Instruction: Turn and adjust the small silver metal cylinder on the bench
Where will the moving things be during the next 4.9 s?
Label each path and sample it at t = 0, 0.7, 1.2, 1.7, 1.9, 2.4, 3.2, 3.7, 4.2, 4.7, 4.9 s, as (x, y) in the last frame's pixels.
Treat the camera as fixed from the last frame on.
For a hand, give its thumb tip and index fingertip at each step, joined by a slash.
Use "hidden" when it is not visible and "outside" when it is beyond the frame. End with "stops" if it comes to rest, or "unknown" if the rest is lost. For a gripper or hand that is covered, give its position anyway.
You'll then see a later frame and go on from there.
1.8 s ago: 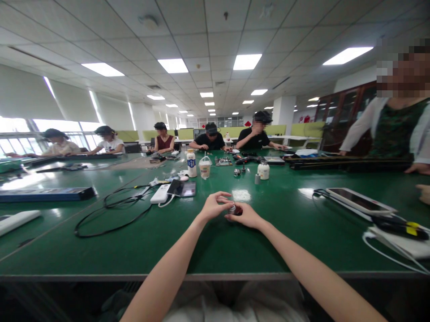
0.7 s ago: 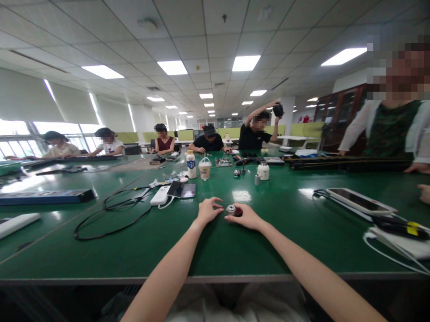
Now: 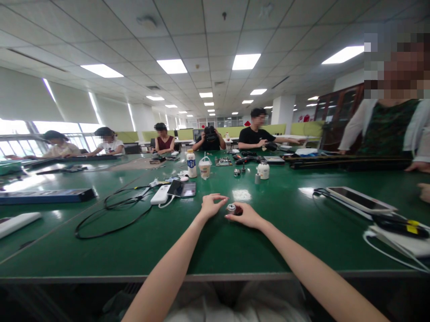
left hand: (226, 201)/(227, 199) (233, 206)/(232, 202) (233, 207)/(233, 197) (230, 201)/(226, 194) (223, 208)/(221, 202) (234, 204)/(230, 196) (232, 207)/(232, 195) (231, 201)/(230, 195) (224, 208)/(220, 204) (233, 204)/(230, 197) (232, 207)/(233, 197)

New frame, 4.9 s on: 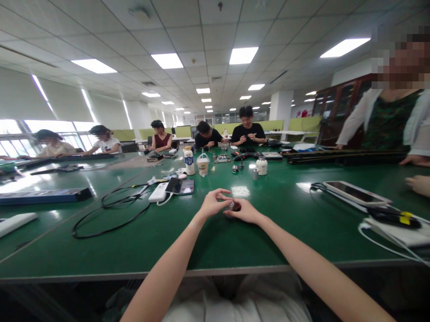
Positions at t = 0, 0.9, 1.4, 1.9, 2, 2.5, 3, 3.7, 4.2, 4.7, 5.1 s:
left hand: (230, 203)/(231, 194) (225, 205)/(222, 202) (232, 201)/(229, 194) (232, 203)/(232, 193) (232, 203)/(233, 193) (232, 201)/(230, 192) (223, 205)/(222, 199) (231, 202)/(228, 191) stops

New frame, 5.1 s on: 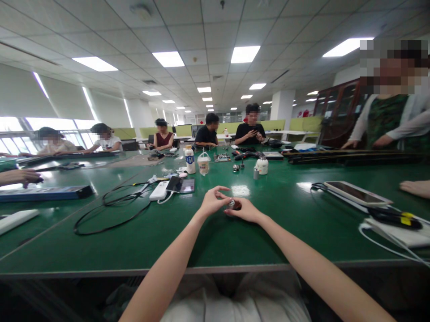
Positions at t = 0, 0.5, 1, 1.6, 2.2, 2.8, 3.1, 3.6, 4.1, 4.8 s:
left hand: (232, 200)/(230, 191) (234, 201)/(233, 193) (222, 199)/(220, 197) (228, 196)/(224, 189) (233, 201)/(230, 189) (233, 201)/(232, 190) (232, 197)/(228, 187) (223, 198)/(221, 197) (233, 200)/(230, 193) (231, 202)/(233, 193)

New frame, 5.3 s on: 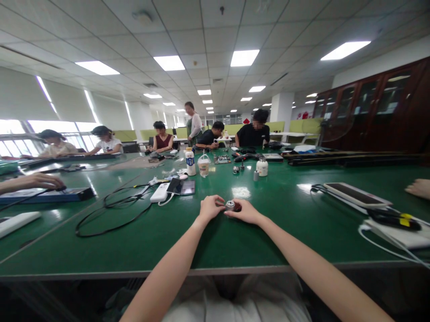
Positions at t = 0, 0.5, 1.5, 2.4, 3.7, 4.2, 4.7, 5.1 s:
left hand: (225, 202)/(223, 202) (226, 200)/(224, 195) (229, 194)/(228, 201) (232, 196)/(227, 197) (229, 197)/(224, 193) (223, 205)/(219, 200) (234, 202)/(230, 195) (234, 201)/(230, 195)

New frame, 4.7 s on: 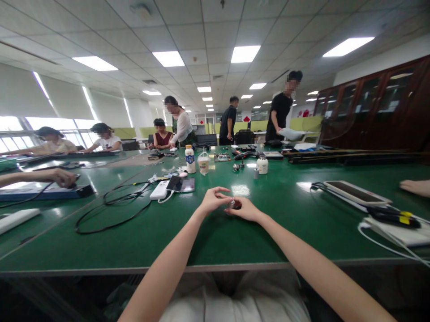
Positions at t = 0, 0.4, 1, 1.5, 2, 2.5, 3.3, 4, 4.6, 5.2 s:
left hand: (233, 199)/(230, 192) (234, 199)/(230, 192) (234, 201)/(233, 193) (234, 200)/(233, 193) (227, 193)/(224, 188) (226, 194)/(223, 189) (230, 201)/(233, 192) (222, 197)/(219, 197) (231, 196)/(228, 190) (232, 197)/(230, 190)

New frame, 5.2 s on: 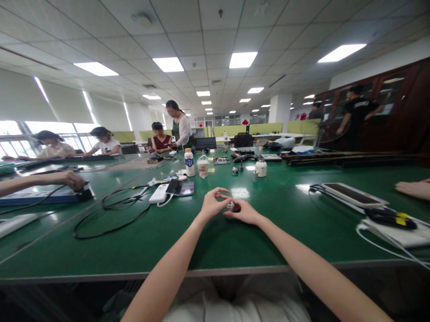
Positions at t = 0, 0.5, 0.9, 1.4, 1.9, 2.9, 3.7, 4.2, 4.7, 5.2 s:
left hand: (231, 200)/(229, 193) (231, 204)/(232, 195) (231, 203)/(231, 195) (230, 198)/(228, 193) (221, 205)/(219, 201) (231, 201)/(230, 191) (219, 205)/(217, 201) (230, 198)/(226, 193) (230, 198)/(228, 193) (230, 202)/(232, 194)
right hand: (225, 215)/(226, 208) (225, 214)/(227, 210) (224, 214)/(227, 210) (225, 214)/(227, 208) (228, 210)/(231, 201) (227, 212)/(228, 203) stops

